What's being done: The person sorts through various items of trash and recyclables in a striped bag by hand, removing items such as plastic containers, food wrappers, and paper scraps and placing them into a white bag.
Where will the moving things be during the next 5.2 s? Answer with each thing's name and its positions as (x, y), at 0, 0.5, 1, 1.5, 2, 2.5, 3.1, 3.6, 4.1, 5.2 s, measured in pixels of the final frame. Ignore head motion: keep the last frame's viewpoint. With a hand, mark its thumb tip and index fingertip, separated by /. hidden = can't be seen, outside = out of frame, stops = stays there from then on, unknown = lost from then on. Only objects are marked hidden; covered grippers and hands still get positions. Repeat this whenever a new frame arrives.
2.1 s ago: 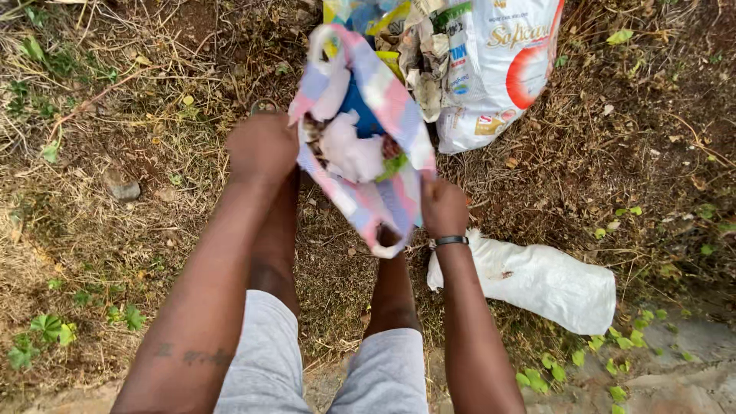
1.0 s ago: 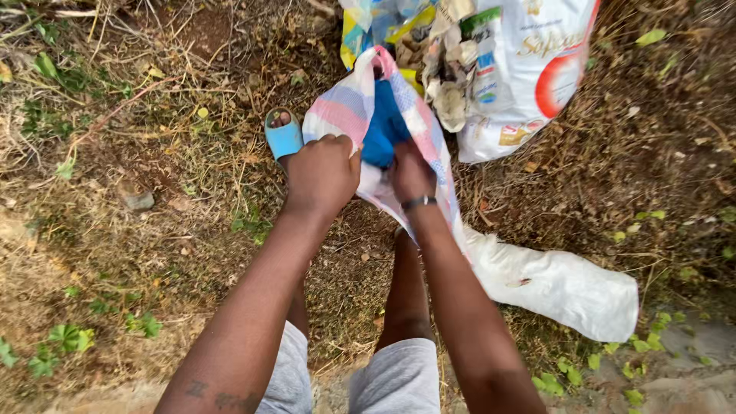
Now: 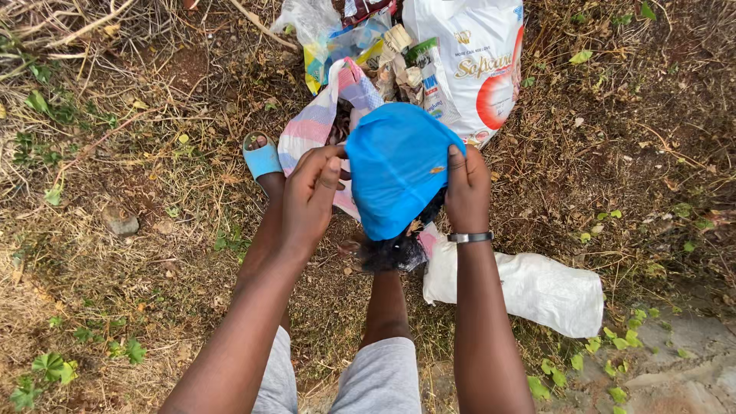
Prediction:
pink, blue and white striped bag: (328, 144) (328, 144) (328, 144) (341, 155) (334, 149) (338, 152) (342, 159) (346, 152) (352, 161) (352, 161)
blue plastic bag: (399, 164) (468, 186) (585, 77) (461, 43) (329, 47) stops
green food pouch: (378, 182) (378, 182) (378, 182) (378, 182) (387, 178) (386, 189) (382, 192) (388, 186) (410, 190) (406, 226)
left hand: (337, 160)/(347, 148) (471, 282)/(460, 215) (345, 231)/(358, 204) (339, 231)/(344, 230) (344, 228)/(347, 228) (345, 226)/(350, 226) (343, 222)/(350, 221) (348, 218)/(353, 217) (396, 236)/(382, 227) (384, 228)/(386, 222)
right hand: (454, 146)/(442, 159) (507, 172)/(491, 161) (606, 131)/(621, 106) (459, 63)/(512, 37) (380, 202)/(376, 194) (385, 196)/(393, 191) (387, 199)/(402, 198) (401, 198)/(402, 200) (425, 228)/(420, 224) (425, 235)/(424, 219)

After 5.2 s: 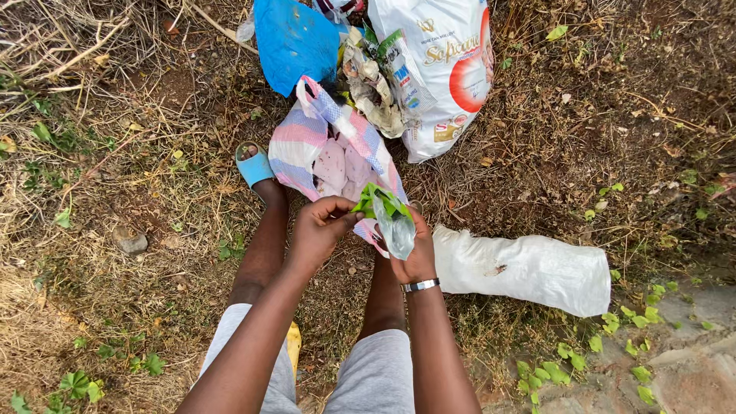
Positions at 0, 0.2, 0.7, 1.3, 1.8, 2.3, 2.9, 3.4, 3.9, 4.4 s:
pink, blue and white striped bag: (331, 159) (331, 159) (331, 159) (327, 158) (307, 145) (314, 147) (313, 169) stops
green food pouch: (386, 215) (387, 188) (428, 163) (374, 85) stops
yellow margarine tub with blue lid: hidden hidden hidden hidden hidden (362, 177) (372, 214) (357, 195) (363, 188) (361, 174)
white paper scrap: hidden hidden hidden hidden hidden (353, 194) (406, 179) (412, 155) (326, 80) (326, 80)
left hand: (357, 217)/(359, 211) (358, 214)/(360, 211) (346, 245)/(344, 209) (326, 222)/(330, 224) (327, 214)/(327, 214) (328, 215)/(330, 213) (353, 247)/(331, 198) (341, 229)/(323, 189) (332, 231)/(326, 188) (369, 245)/(312, 178)
right hand: (401, 220)/(399, 205) (394, 214)/(388, 205) (441, 195)/(442, 188) (380, 199)/(366, 199) (352, 167)/(353, 146) (355, 203)/(370, 163) (399, 230)/(387, 224) (419, 184)/(397, 182) (403, 188)/(383, 172) (406, 185)/(381, 179)

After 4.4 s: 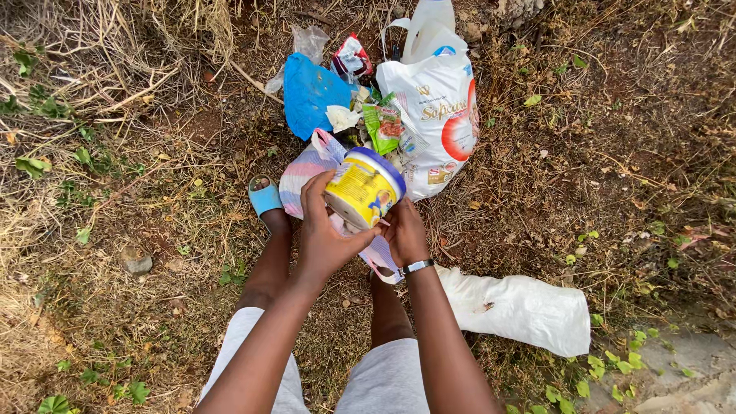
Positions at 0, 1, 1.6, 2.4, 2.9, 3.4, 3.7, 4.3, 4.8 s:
pink, blue and white striped bag: (313, 182) (313, 182) (313, 182) (362, 196) (345, 192) (334, 193) (330, 180) (331, 174) (335, 177)
yellow margarine tub with blue lid: (365, 190) (381, 204) (367, 224) (349, 72) stops
left hand: (375, 232)/(331, 171) (367, 246)/(333, 185) (338, 227)/(337, 217) (359, 143)/(338, 137) (331, 203)/(315, 211) (305, 204)/(302, 206) (302, 197)/(297, 201) (291, 195)/(288, 199) (302, 191)/(300, 194)
right hand: (405, 195)/(383, 191) (378, 239)/(419, 196) (364, 256)/(391, 211) (407, 244)/(407, 233) (352, 253)/(350, 250) (353, 239)/(352, 237) (351, 208)/(362, 194) (344, 208)/(363, 189) (360, 194)/(363, 193)

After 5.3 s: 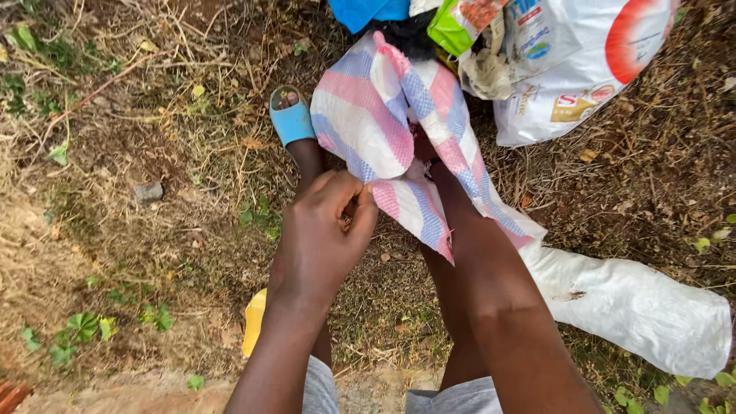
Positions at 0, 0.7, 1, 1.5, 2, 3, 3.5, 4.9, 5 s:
pink, blue and white striped bag: (403, 144) (402, 155) (397, 154) (390, 149) (386, 150) (396, 157) (396, 145) (367, 147) (363, 166)
crumpled silver and red foil wrapper: (397, 142) (392, 155) (422, 178) (441, 178) (453, 178) (499, 176) (447, 30) stops
left hand: (367, 194)/(359, 195) (358, 188)/(346, 194) (352, 210)/(343, 209) (380, 209)/(349, 222) (372, 213)/(354, 219) (373, 224)/(346, 201) (374, 200)/(363, 169) (281, 173)/(271, 177) (283, 208)/(275, 208)
right hand: (417, 125)/(422, 122) (416, 155)/(420, 152) (437, 192)/(442, 193) (471, 200)/(473, 203) (518, 205)/(514, 206) (585, 243)/(599, 242) (429, 230)/(450, 201) (460, 205)/(462, 206) (441, 225)/(444, 226)

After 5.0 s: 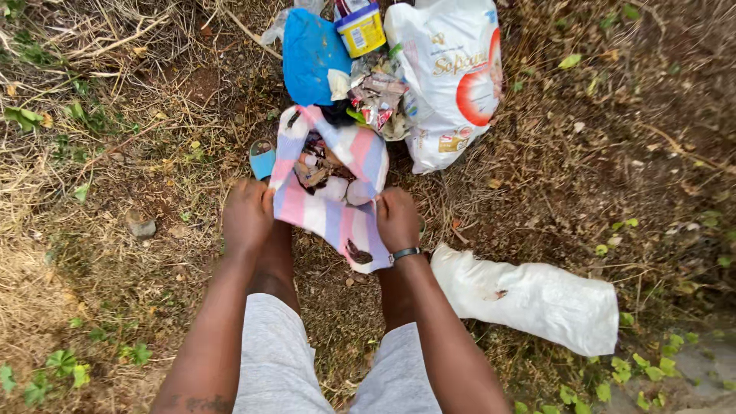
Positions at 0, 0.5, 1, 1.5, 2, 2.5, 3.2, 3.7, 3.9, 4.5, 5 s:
pink, blue and white striped bag: (331, 184) (337, 205) (333, 191) (294, 210) (272, 178) (278, 171) (251, 154) stops
white woven sack: (526, 298) (526, 298) (526, 298) (526, 298) (526, 298) (526, 298) (526, 298) (546, 296) (539, 281) (530, 285) (543, 297)
left hand: (270, 193)/(264, 194) (290, 263)/(286, 263) (257, 204)/(254, 205) (195, 238)/(193, 238) (179, 212)/(176, 215) (187, 201)/(183, 207) (293, 267)/(277, 276) (426, 288)/(413, 287) (434, 293)/(421, 290) (433, 295)/(421, 292) (448, 304)/(436, 299)
right hand: (380, 198)/(383, 201) (403, 258)/(405, 257) (375, 220)/(377, 219) (323, 239)/(331, 241) (313, 188)/(318, 188) (323, 201)/(326, 191) (410, 259)/(417, 249) (530, 318)/(546, 311) (581, 309)/(626, 314) (544, 312)/(544, 322) (523, 338)/(523, 343)

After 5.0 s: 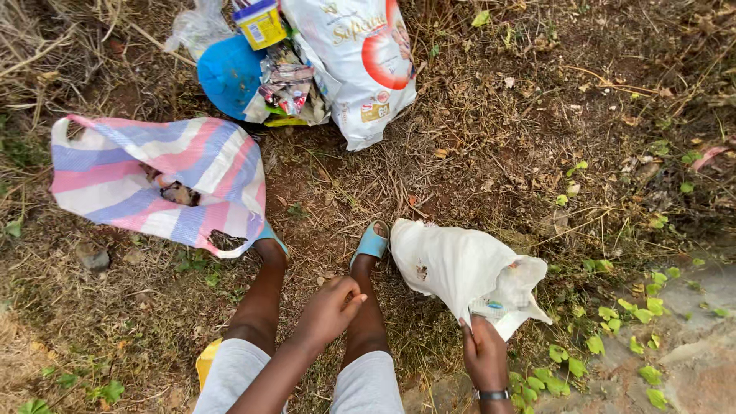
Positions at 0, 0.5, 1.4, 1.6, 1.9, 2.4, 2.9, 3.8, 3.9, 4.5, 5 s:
white woven sack: (469, 273) (383, 242) (305, 213) (301, 204) (300, 191) (300, 191) (302, 192) (303, 186) (303, 187) (301, 186) (301, 179)
clear plastic wrapper with orange and green print: hidden (214, 227) (214, 227) (214, 227) (214, 227) (231, 217) (216, 232) (216, 89) (236, 80) (199, 105) (199, 105)
left hand: (364, 297)/(353, 295) (363, 261)/(327, 247) (230, 243)/(229, 246) (235, 239)/(235, 239) (237, 224)/(236, 226) (237, 222)/(236, 226) (235, 223)/(237, 224) (236, 221)/(236, 222) (236, 220)/(236, 222) (233, 220)/(235, 222) (253, 199)/(240, 196)
right hand: (465, 321)/(467, 326) (383, 328)/(376, 314) (308, 278)/(301, 272) (301, 269)/(293, 263) (282, 232)/(301, 221) (284, 230)/(294, 226) (320, 242)/(325, 235) (306, 101)/(325, 85) (304, 95)/(323, 79) (261, 242)/(268, 225) (276, 254)/(270, 250)

